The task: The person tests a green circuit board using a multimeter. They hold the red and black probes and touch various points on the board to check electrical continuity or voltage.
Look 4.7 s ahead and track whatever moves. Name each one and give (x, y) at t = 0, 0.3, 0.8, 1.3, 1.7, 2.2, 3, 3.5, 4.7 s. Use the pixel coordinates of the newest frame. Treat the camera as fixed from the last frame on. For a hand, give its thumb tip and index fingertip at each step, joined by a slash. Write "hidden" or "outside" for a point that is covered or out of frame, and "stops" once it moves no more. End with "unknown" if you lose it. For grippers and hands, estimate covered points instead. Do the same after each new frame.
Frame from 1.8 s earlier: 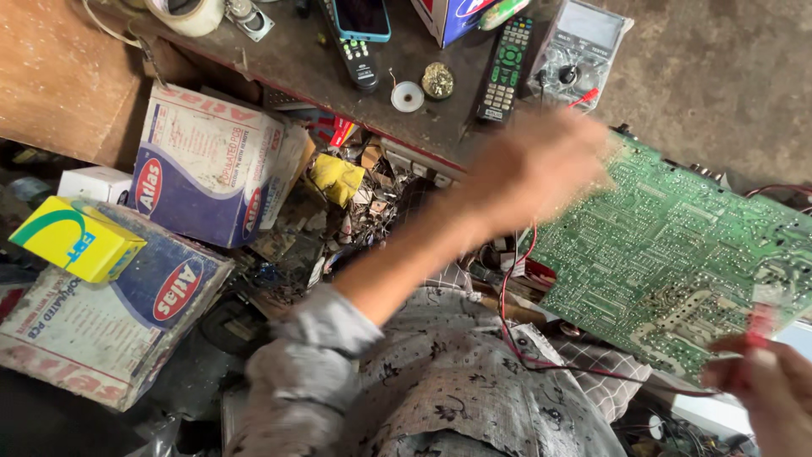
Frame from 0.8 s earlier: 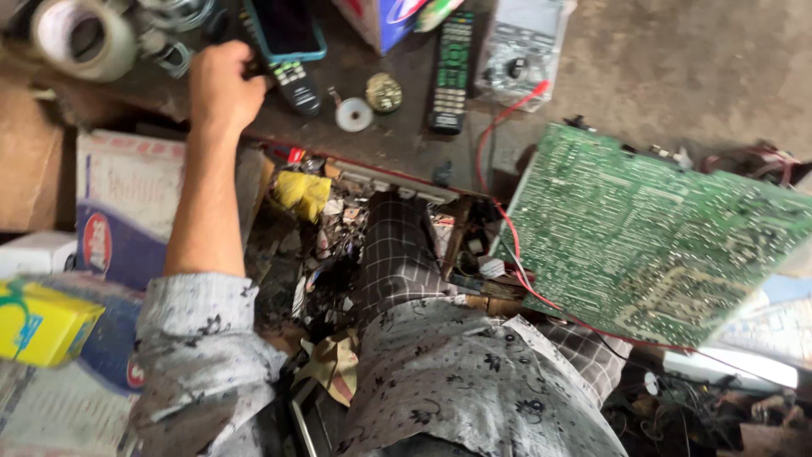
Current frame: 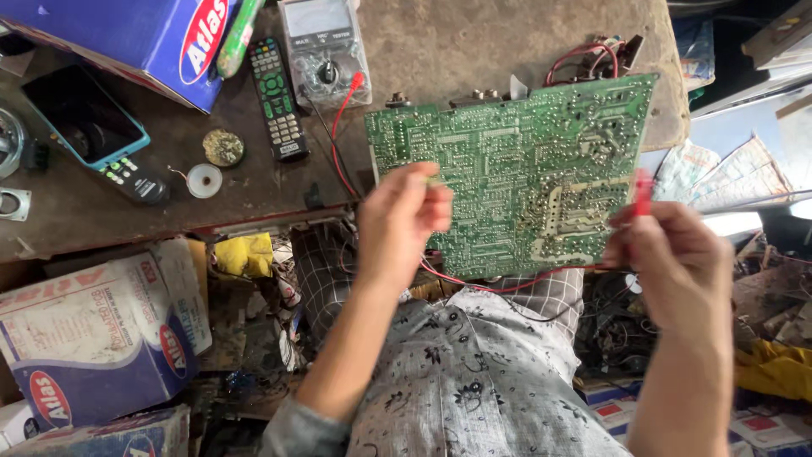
red multimeter probe: (641, 203) (533, 222) (537, 223) (533, 226) (525, 231) (521, 238) (528, 250) (532, 236) (538, 234)
black multimeter probe: hidden (556, 215) (559, 218) (556, 222) (550, 225) (543, 226) (618, 219) (547, 245) (535, 237)
small electronic component: (433, 183) (506, 189) (510, 187) (510, 198) (505, 206) (505, 210) (499, 208) (516, 210) (523, 214)
left hand: (411, 179)/(424, 169) (492, 184)/(510, 177) (503, 190)/(513, 172) (507, 205)/(510, 185) (499, 211)/(503, 193) (500, 216)/(504, 199) (495, 210)/(501, 194) (512, 215)/(518, 200) (519, 217)/(524, 202)
right hand: (636, 230)/(619, 226) (539, 245)/(534, 246) (540, 245)/(533, 244) (536, 247)/(532, 245) (529, 252)/(526, 249) (524, 255)/(521, 253) (603, 233)/(612, 220) (545, 247)/(561, 250) (540, 247)/(547, 250)

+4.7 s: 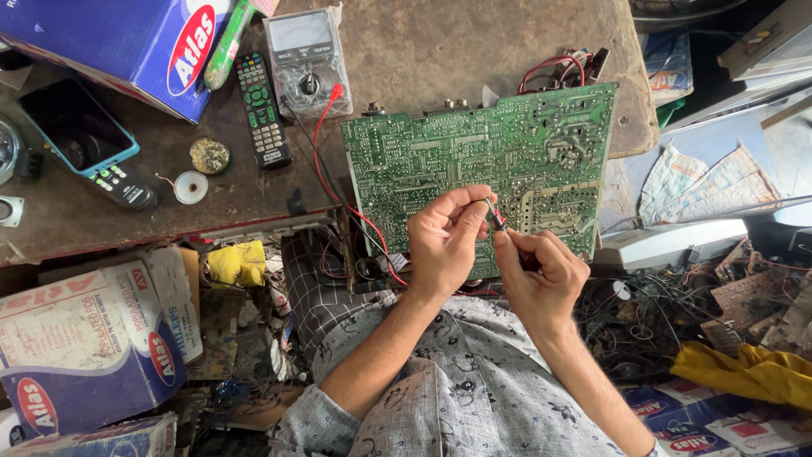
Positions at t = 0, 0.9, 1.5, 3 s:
red multimeter probe: (500, 220) (539, 224) (526, 226) (505, 216)
black multimeter probe: (497, 223) (527, 231) (505, 233) (499, 228)
small electronic component: (486, 201) (492, 210) (492, 216) hidden
left hand: (482, 204)/(487, 189) (489, 215)/(491, 197) (487, 221)/(491, 204) (440, 195)/(449, 188)
right hand: (502, 233)/(510, 236) (533, 249)/(528, 247) (520, 245)/(517, 240) (513, 222)/(505, 219)

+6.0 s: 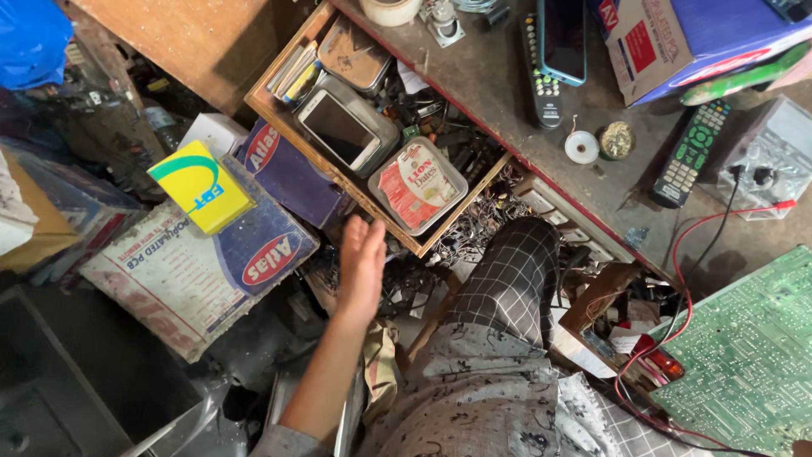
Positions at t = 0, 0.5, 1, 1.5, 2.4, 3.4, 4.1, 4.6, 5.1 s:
wooden drawer: (374, 129) (392, 131) (508, 157) hidden hidden hidden hidden hidden hidden
left hand: (376, 219)/(358, 211) (400, 213)/(401, 188) (529, 156)/(523, 151) outside (661, 454)/outside outside outside outside outside

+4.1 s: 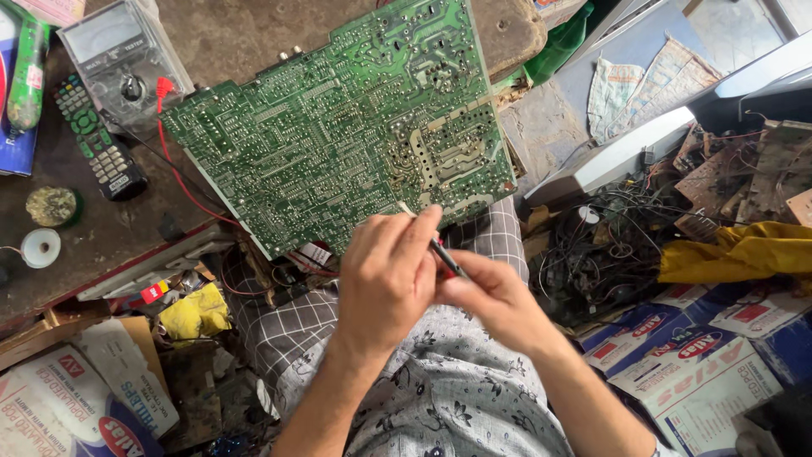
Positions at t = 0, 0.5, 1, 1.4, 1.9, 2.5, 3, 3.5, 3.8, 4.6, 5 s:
red multimeter probe: (439, 242) (439, 306) (459, 255) (779, 214) (562, 180) (539, 157) (522, 151) (515, 155) (508, 152) (512, 152) (519, 155)
black multimeter probe: (444, 256) (436, 244) (375, 254) (177, 271) (300, 225) (311, 216) (295, 221) (289, 230) stops
large green circuit board: (349, 140) (349, 140) (349, 140) (349, 140) (349, 140) (349, 139) (342, 138) (333, 142) (331, 143) (326, 140) (323, 138)
left hand: (425, 242)/(425, 206) (405, 263)/(457, 250) (363, 240)/(389, 246) (171, 299)/(204, 235) (312, 232)/(327, 223) (318, 221)/(306, 206) (303, 228)/(293, 212) (295, 237)/(287, 220) stops
right hand: (448, 280)/(425, 263) (460, 265)/(440, 302) (459, 265)/(442, 251) outside/(794, 201) (549, 148)/(540, 130) (520, 135)/(520, 125) (503, 138)/(501, 127) (497, 138)/(496, 131) (491, 136)/(491, 131) (493, 137)/(494, 130) (518, 134)/(515, 122)

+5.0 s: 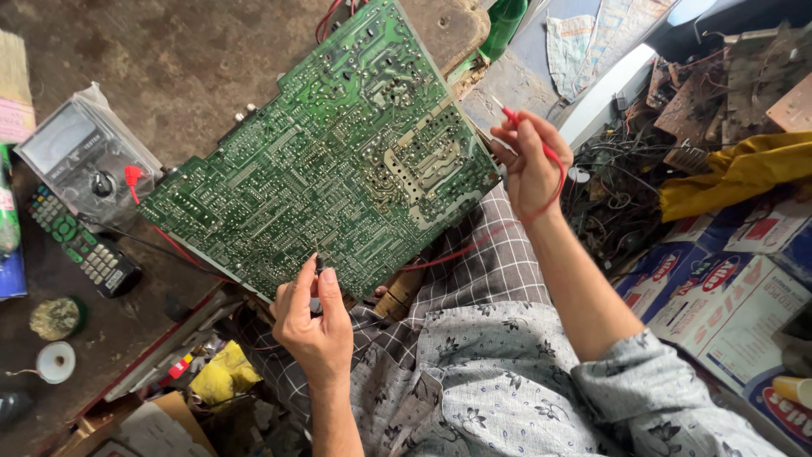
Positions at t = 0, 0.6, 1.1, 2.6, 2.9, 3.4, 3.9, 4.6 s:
red multimeter probe: (530, 135) (481, 146) (475, 150) (473, 104) (479, 104) (506, 95) (517, 90) (524, 185)
black multimeter probe: (320, 268) (309, 271) (306, 267) (302, 263) (306, 260) (320, 254) (329, 245) (410, 272)
large green circuit board: (330, 170) (304, 171) (295, 165) (303, 160) (307, 155) (326, 153) (331, 153) (340, 145)
left hand: (329, 270)/(316, 257) (321, 271)/(307, 255) (319, 267)/(302, 250) (315, 262)/(299, 245) (318, 260)/(302, 243) (330, 251)/(316, 233) (339, 248)/(325, 232) (404, 293)/(399, 284)
right hand: (525, 114)/(517, 102) (475, 116)/(481, 108) (462, 125)/(468, 118) (438, 93)/(458, 87) (450, 94)/(469, 94) (474, 93)/(493, 91) (485, 91)/(503, 90) (521, 218)/(500, 208)

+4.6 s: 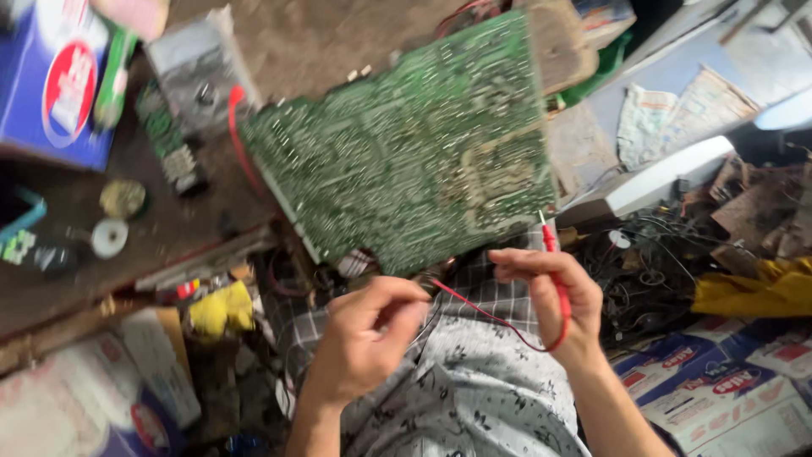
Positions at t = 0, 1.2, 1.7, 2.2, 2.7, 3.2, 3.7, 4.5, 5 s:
red multimeter probe: (552, 249) (546, 223) (523, 245) (524, 229) (458, 225) (569, 125) (537, 74) (527, 73) (518, 75)
black multimeter probe: (425, 289) (545, 275) (506, 292) (538, 288) (399, 279) (319, 208) (321, 203) (298, 218) (300, 216)
right hand: (540, 277)/(523, 261) (573, 247)/(569, 233) (539, 262)/(533, 249) (557, 256)/(547, 241) (439, 228)/(428, 220) (570, 113)/(552, 109) (516, 69)/(528, 52) (504, 62)/(514, 56) (499, 63)/(506, 56)

